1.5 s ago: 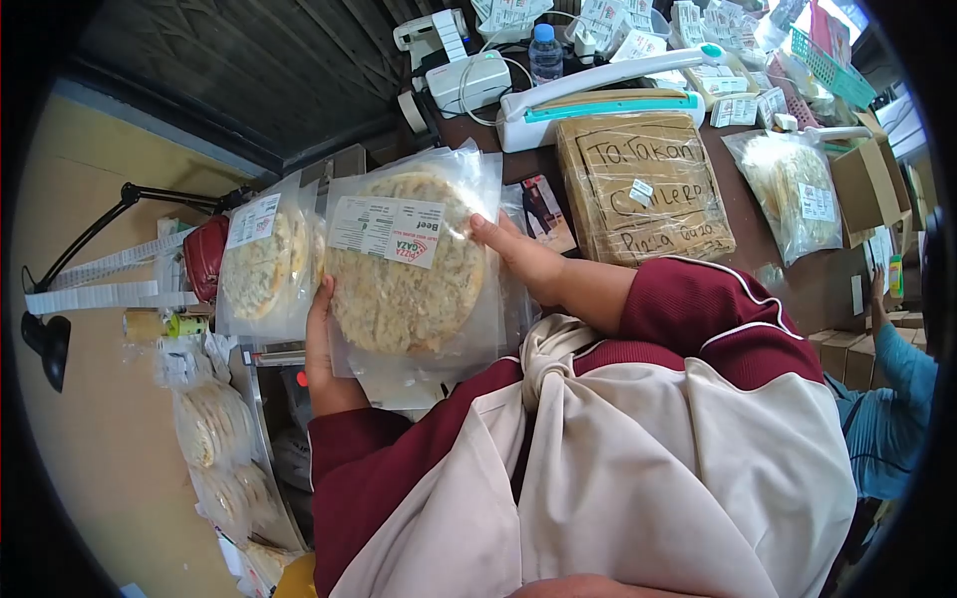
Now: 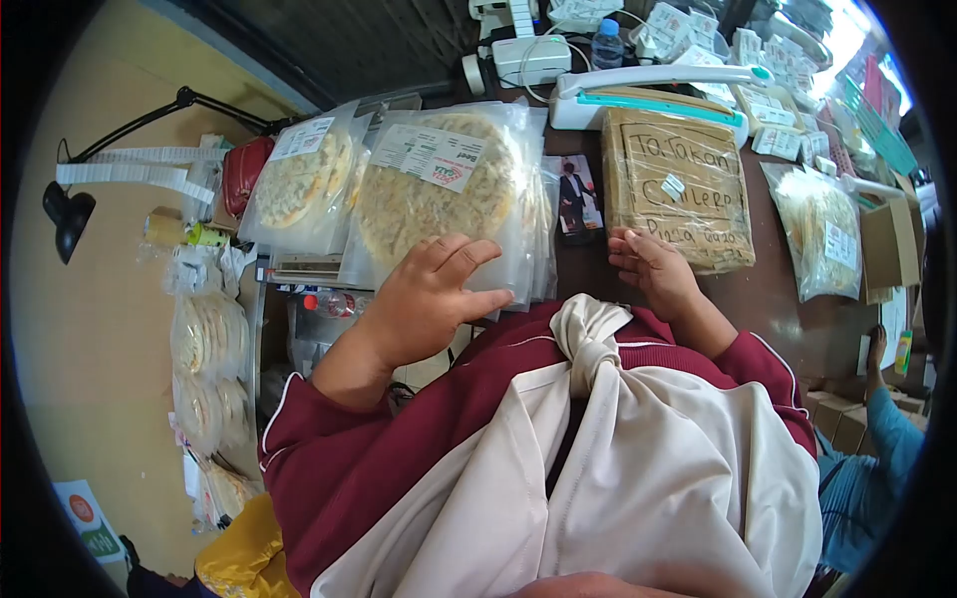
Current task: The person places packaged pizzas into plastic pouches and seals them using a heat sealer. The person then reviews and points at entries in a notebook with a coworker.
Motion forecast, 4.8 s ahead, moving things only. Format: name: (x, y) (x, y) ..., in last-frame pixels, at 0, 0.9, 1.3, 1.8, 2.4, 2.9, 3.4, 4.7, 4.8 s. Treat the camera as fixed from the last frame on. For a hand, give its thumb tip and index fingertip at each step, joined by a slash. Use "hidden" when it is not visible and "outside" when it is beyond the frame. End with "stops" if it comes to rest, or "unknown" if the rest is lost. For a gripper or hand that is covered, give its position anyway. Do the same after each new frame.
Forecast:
pizza in clear plastic pouch: (437, 191) (359, 139) (641, 253) (692, 214) (682, 207) (676, 167) hidden (679, 169) (679, 169)
white and teal heat sealer: (652, 96) (652, 96) (652, 96) (652, 96) (652, 96) (652, 96) (664, 100) (669, 111) (669, 110)
left hand: (471, 304)/(502, 299) (233, 51)/(248, 36) (588, 105)/(588, 104) (646, 123)/(642, 118) (679, 177)/(653, 143) (655, 108)/(631, 91) (670, 70)/(656, 78) (658, 83)/(653, 78) (660, 83)/(654, 78)
right hand: (631, 232)/(614, 233) (700, 288)/(681, 254) (772, 278)/(758, 251) (769, 165)/(759, 169) (693, 211)/(693, 167) (679, 151)/(679, 114) unknown

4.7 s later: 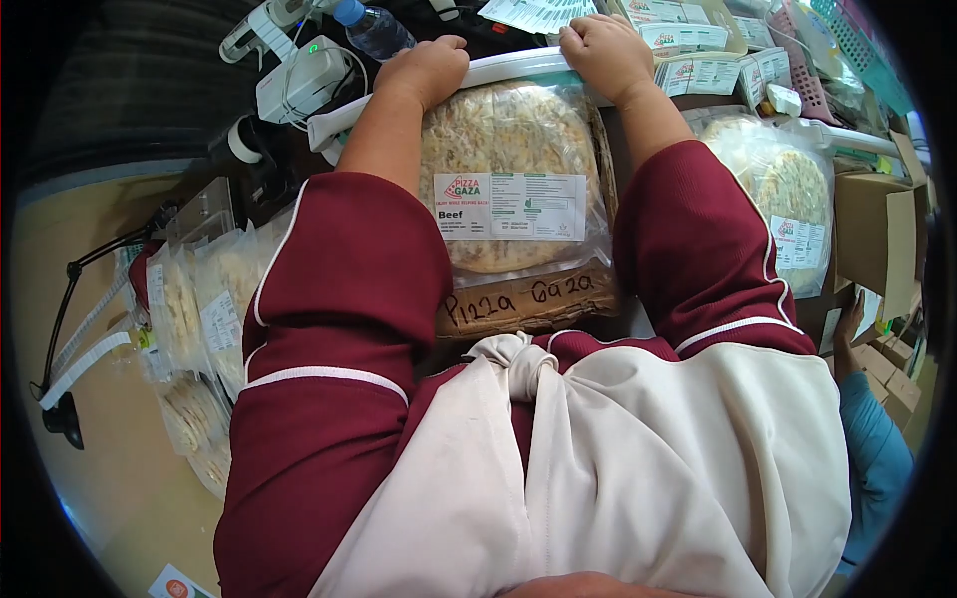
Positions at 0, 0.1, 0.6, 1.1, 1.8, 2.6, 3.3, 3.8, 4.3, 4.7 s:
pizza in clear plastic pouch: (508, 176) (508, 176) (508, 176) (508, 176) (494, 167) (784, 201) (784, 190) (793, 175) (794, 203) (797, 205)
pizza in clear plastic pouch: (235, 311) (235, 311) (235, 311) (235, 311) (235, 311) (235, 311) (249, 330) (253, 302) (185, 309) (415, 317)
white and teal heat sealer: (501, 72) (500, 71) (500, 70) (499, 72) (466, 62) stops
right hand: (567, 30)/(572, 39) (565, 30)/(572, 40) (567, 32)/(576, 40) (569, 33)/(578, 42) (569, 188)/(603, 158) (855, 255)/(878, 229) (822, 269)/(811, 262) (814, 240)/(797, 233) (796, 297)/(818, 268) (518, 473)/(478, 388)

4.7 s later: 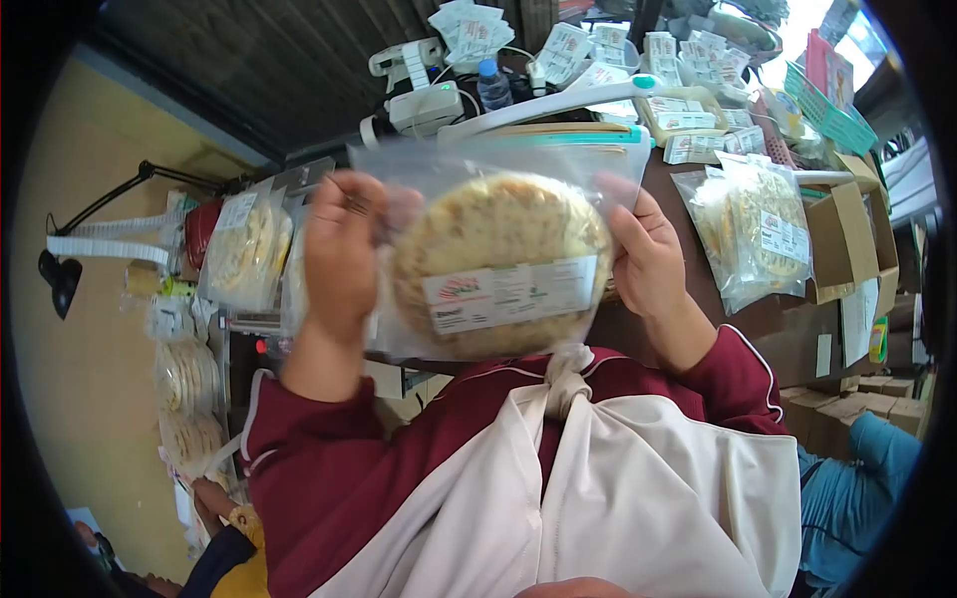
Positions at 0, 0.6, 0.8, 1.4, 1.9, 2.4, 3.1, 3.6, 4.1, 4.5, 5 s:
pizza in clear plastic pouch: (501, 262) (579, 274) (567, 290) (572, 289) (574, 285) (574, 255) (571, 236) (571, 205) (564, 195) stops
white and teal heat sealer: (546, 120) (546, 120) (546, 120) (546, 120) (546, 120) (546, 120) (546, 120) (546, 120) (550, 133) (549, 143) (554, 140)
left hand: (371, 184)/(374, 185) (499, 261)/(502, 258) (508, 278)/(510, 275) (501, 290)/(505, 285) (518, 291)/(514, 275) (505, 207)/(497, 203) (552, 209)/(522, 176) (524, 152)/(504, 139) (532, 103)/(525, 110) (527, 116)/(523, 116) (528, 118)/(526, 121)
right hand: (623, 207)/(596, 182) (672, 239)/(665, 238) (601, 307)/(606, 274) (569, 318)/(544, 282) (580, 304)/(568, 251) (652, 209)/(648, 218) (559, 243)/(566, 195) (540, 185)/(545, 145) (533, 170)/(538, 134) (572, 123)/(574, 126) (613, 108)/(619, 115)

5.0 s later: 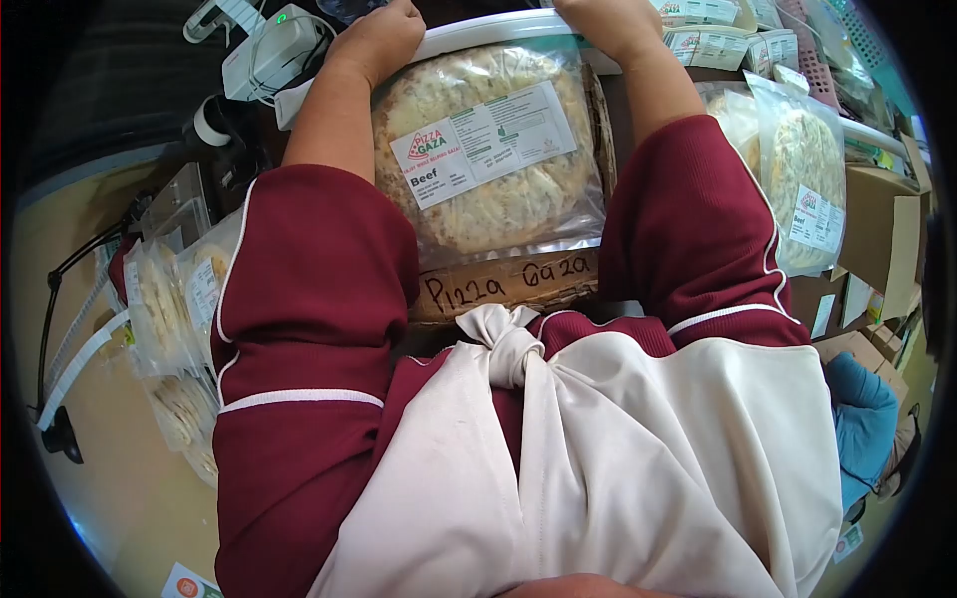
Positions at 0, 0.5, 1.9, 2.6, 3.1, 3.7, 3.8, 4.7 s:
pizza in clear plastic pouch: (486, 149) (486, 149) (486, 149) (477, 148) (535, 261) (667, 331) (664, 333) (664, 325)
pizza in clear plastic pouch: (205, 292) (205, 292) (205, 292) (205, 292) (205, 292) (205, 292) (205, 292) (182, 372)
white and teal heat sealer: (471, 36) (471, 35) (470, 36) (451, 13) stops
left hand: (410, 27)/(412, 27) (422, 8)/(417, 3) (427, 13)/outside (309, 60)/(267, 76) (461, 210)/(469, 199) (369, 572)/(367, 550) (271, 508)/(250, 488) (160, 498)/(161, 509)
right hand: outside outside outside (552, 163)/(610, 117) (599, 307)/(602, 294) (621, 327)/(661, 297) (623, 327)/(665, 297) (444, 469)/(438, 411)

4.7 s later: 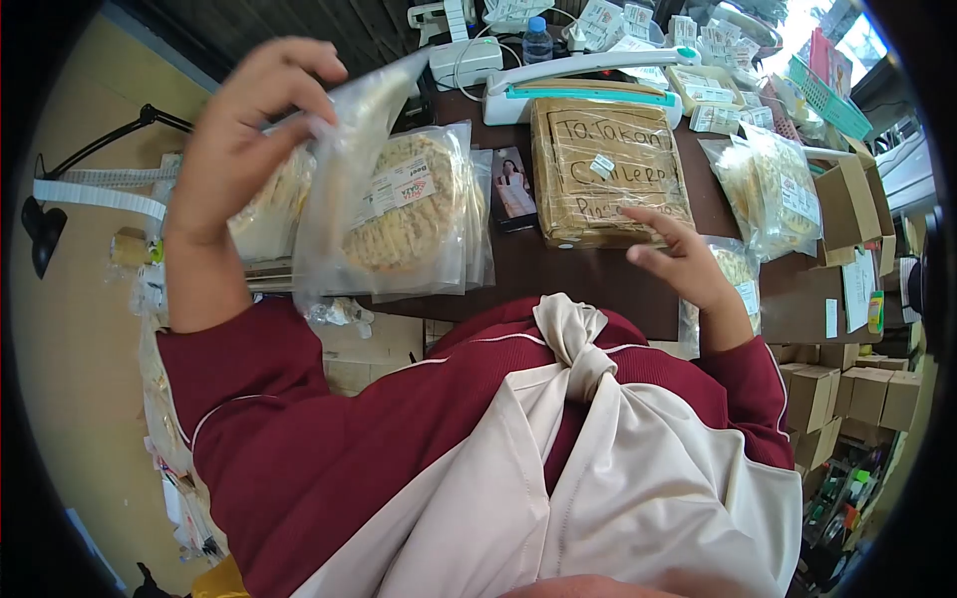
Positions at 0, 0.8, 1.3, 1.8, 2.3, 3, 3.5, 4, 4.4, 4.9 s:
pizza in clear plastic pouch: (356, 157) (620, 198) (615, 192) (598, 155) stops
white and teal heat sealer: (583, 82) (583, 82) (583, 82) (583, 82) (590, 90) (592, 99) (597, 98) stops
left hand: (304, 132)/(315, 120) (575, 109)/(567, 111) (606, 153)/(580, 126) (586, 106)/(561, 91) (590, 60)/(579, 68) (570, 79)/(564, 78) (574, 76)/(572, 83) (581, 76)/(581, 81) (574, 76)/(579, 82) (577, 72)/(570, 75)
right hand: (630, 264)/(625, 213) (702, 145)/(689, 153) (625, 181)/(634, 143) (607, 137)/(612, 100) (600, 125)/(605, 91) (656, 74)/(654, 80) (656, 84)/(661, 88) (657, 80)/(661, 86) (659, 76)/(662, 83) (660, 81)/(654, 76)

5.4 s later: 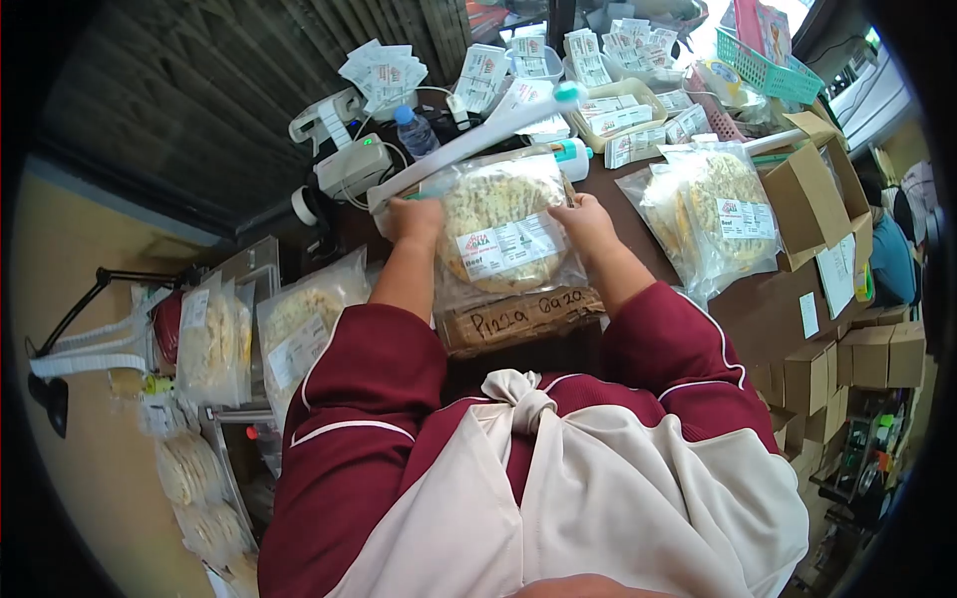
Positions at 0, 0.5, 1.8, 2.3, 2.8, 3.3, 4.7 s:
pizza in clear plastic pouch: (501, 227) (525, 266) (672, 331) (674, 337) (682, 324) stops
pizza in clear plastic pouch: (304, 336) (304, 336) (312, 349) (312, 349) (317, 387) (504, 333) (513, 244)
left hand: (418, 202)/(393, 199) (504, 271)/(502, 260) (334, 397)/(349, 381) (351, 409)/(357, 409) (205, 399)/(188, 402) (405, 330)/(398, 321) (474, 213)/(442, 188)
right hand: (548, 207)/(561, 208) (584, 265)/(585, 265) (646, 350)/(673, 321) (625, 348)/(647, 322) (504, 485)/(463, 408) (577, 311)/(565, 319) (477, 248)/(487, 200)

